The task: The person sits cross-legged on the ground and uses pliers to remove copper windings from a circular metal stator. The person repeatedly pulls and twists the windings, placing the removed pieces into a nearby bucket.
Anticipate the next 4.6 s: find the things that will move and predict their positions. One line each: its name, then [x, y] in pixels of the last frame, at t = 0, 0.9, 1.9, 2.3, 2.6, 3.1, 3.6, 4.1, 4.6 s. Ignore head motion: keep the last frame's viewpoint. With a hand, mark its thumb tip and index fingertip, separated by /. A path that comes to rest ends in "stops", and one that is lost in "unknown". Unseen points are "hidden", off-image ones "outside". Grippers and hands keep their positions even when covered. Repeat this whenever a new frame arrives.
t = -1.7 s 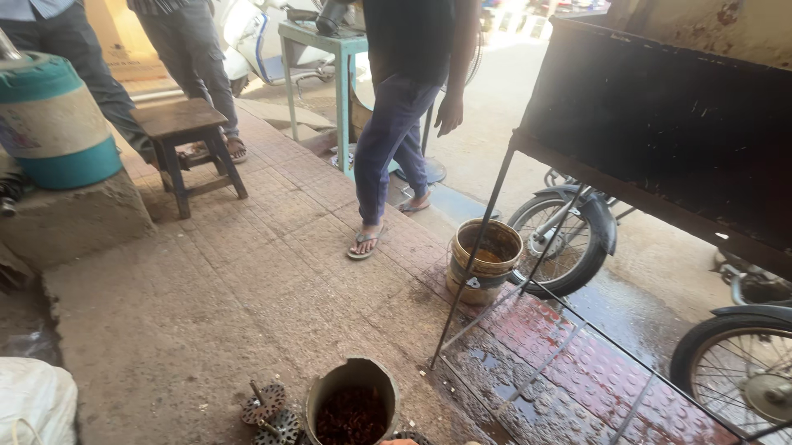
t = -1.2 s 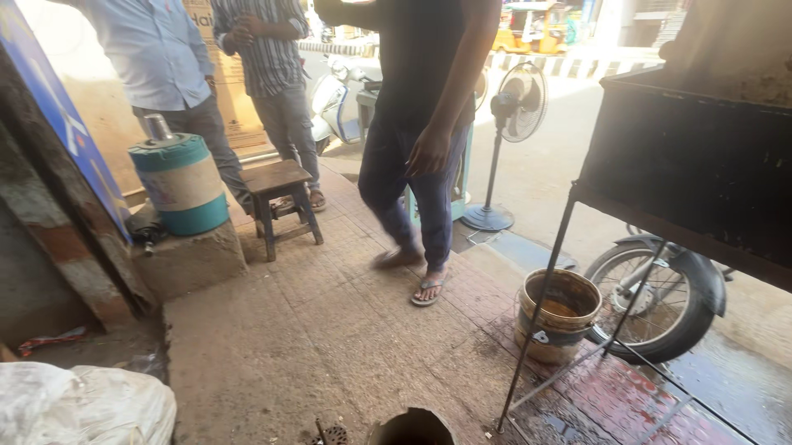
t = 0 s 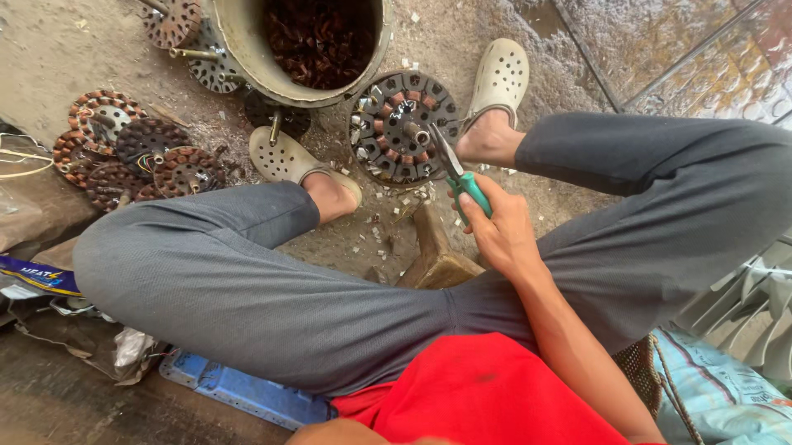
green-handled pliers: [460, 179] [460, 176] [468, 181] [468, 183] [470, 184] [470, 183] [468, 185] [478, 188] [485, 191]
left hand: [479, 342]/[512, 327] [440, 332]/[470, 321] outside outside outside outside outside [440, 326]/[413, 299] [374, 118]/[361, 107]
right hand: [463, 196]/[458, 180] [463, 191]/[454, 178] [472, 197]/[463, 182] [472, 199]/[463, 182] [472, 198]/[464, 183] [472, 199]/[465, 182] [472, 200]/[464, 183] [481, 208]/[480, 185] [494, 212]/[495, 187]

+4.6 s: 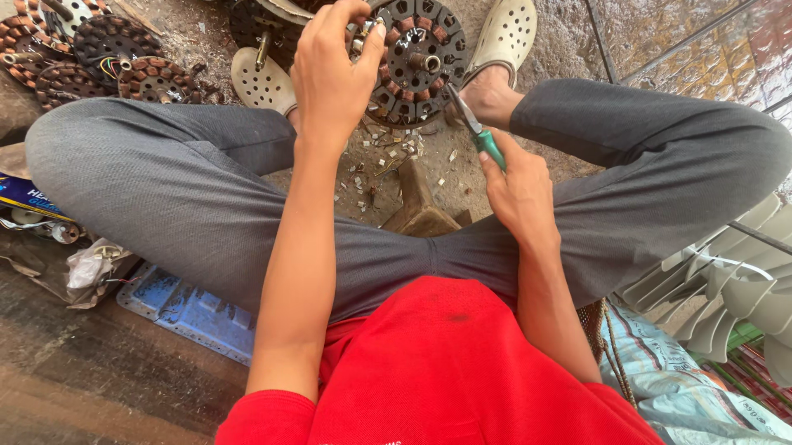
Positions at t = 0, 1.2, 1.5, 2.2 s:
green-handled pliers: [479, 132] [465, 126] [465, 135] [460, 134]
right hand: [485, 155]/[489, 129] [464, 138]/[471, 143] [449, 153]/[457, 163] [454, 184]/[465, 158]

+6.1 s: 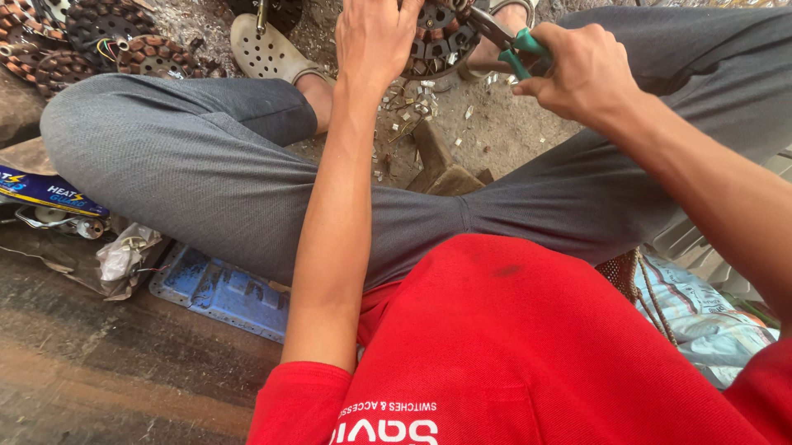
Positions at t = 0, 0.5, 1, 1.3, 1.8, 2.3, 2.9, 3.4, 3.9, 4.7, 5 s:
green-handled pliers: [511, 43] [509, 30] [518, 14] [504, 36] [505, 52] [515, 28] [499, 65] [527, 59] [496, 71] [488, 80] [497, 65]
round metal stator with inner copper coils: hidden [429, 12] [429, 13] [429, 19] [432, 18] [434, 25] [430, 27] [434, 21] outside stops
bunch of copper winding pieces: hidden hidden hidden hidden hidden hidden hidden [474, 86] [466, 37] outside outside
right hand: [518, 91]/[533, 54] [518, 76]/[530, 39] [545, 24]/[550, 24] [523, 64]/[505, 21] [525, 65]/[502, 58] [529, 56]/[540, 28] [503, 94]/[484, 64] [532, 57]/[530, 27] [501, 85]/[496, 67] [480, 89]/[460, 99] [491, 67]/[463, 84]

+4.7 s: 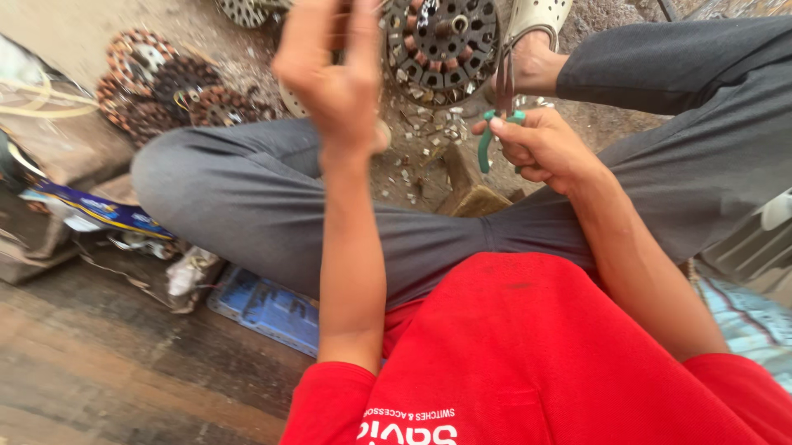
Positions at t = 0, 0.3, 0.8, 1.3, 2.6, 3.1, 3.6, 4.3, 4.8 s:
green-handled pliers: [502, 114] [510, 99] [500, 101] [504, 108] [513, 87] [512, 91] [526, 82] [520, 78] [510, 93]
round metal stator with inner copper coils: [442, 31] [442, 31] [442, 31] [452, 35] [450, 53] [451, 52] [450, 46] [448, 52] [446, 53]
bunch of copper winding pieces: [339, 27] outside hidden hidden hidden hidden hidden hidden hidden
left hand: outside outside outside [404, 14]/[391, 15] [412, 34]/[405, 40] [416, 28]/[409, 36] [416, 21]/[407, 32] [412, 28]/[405, 42] [408, 42]/[409, 48]
right hand: [495, 122]/[478, 132] [503, 102]/[479, 118] [503, 133]/[486, 116] [515, 126]/[507, 109] [496, 94]/[514, 65] [498, 104]/[514, 117] [524, 105]/[515, 88] [534, 104]/[537, 49] [514, 119]/[495, 100]

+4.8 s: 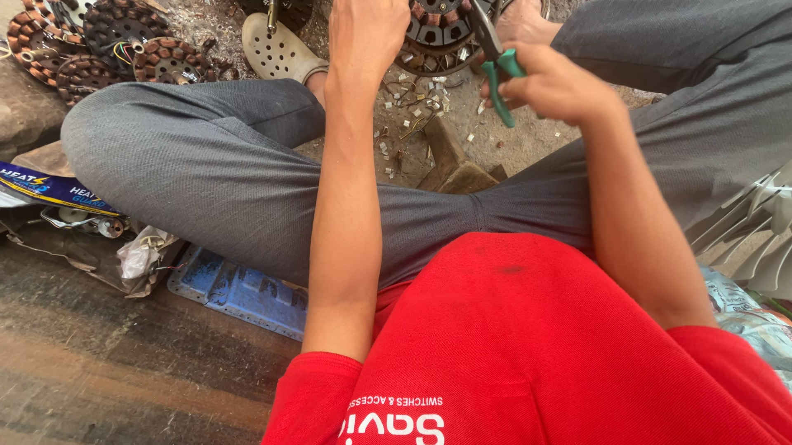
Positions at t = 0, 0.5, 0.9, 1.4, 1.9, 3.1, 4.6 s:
green-handled pliers: [497, 62] [517, 44] [511, 44] [506, 56] [528, 30] [507, 37] [510, 35]
round metal stator with inner copper coils: [434, 11] [435, 10] [433, 10] [434, 6] [436, 1] outside outside
left hand: outside/[390, 5] outside outside outside outside outside outside
right hand: [500, 91]/[481, 69] [517, 74]/[497, 57] [512, 73]/[532, 45] [498, 93]/[479, 69] [538, 63]/[496, 43] [517, 73]/[519, 39] [497, 62]/[494, 66]

